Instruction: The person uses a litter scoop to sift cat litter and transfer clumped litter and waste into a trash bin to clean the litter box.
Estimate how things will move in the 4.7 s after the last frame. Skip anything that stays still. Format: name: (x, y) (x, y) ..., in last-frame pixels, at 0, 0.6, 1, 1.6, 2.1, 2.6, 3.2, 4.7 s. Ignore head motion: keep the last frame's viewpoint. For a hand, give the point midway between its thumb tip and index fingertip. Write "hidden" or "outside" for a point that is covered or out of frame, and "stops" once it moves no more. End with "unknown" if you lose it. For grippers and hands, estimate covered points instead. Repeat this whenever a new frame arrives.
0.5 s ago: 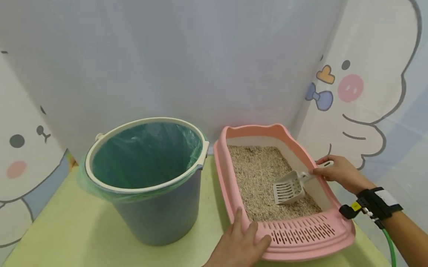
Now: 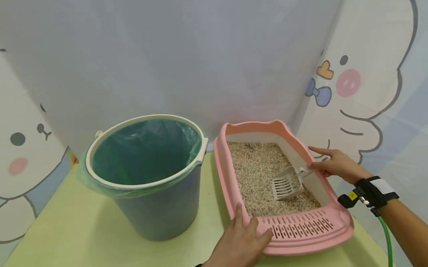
white slotted litter scoop: (293, 181) (291, 180) (293, 180) (299, 181) (295, 178) (290, 170) (292, 170) (297, 163)
pink litter box: (277, 186) (277, 186) (278, 186) (285, 184) (286, 184) (285, 182) (286, 183) (290, 183)
left hand: (270, 240) (269, 243) (268, 245) (273, 246) (292, 240) (321, 238) (323, 238) (339, 226)
right hand: (311, 156) (309, 162) (311, 168) (315, 171) (310, 166) (307, 158) (306, 157) (315, 154)

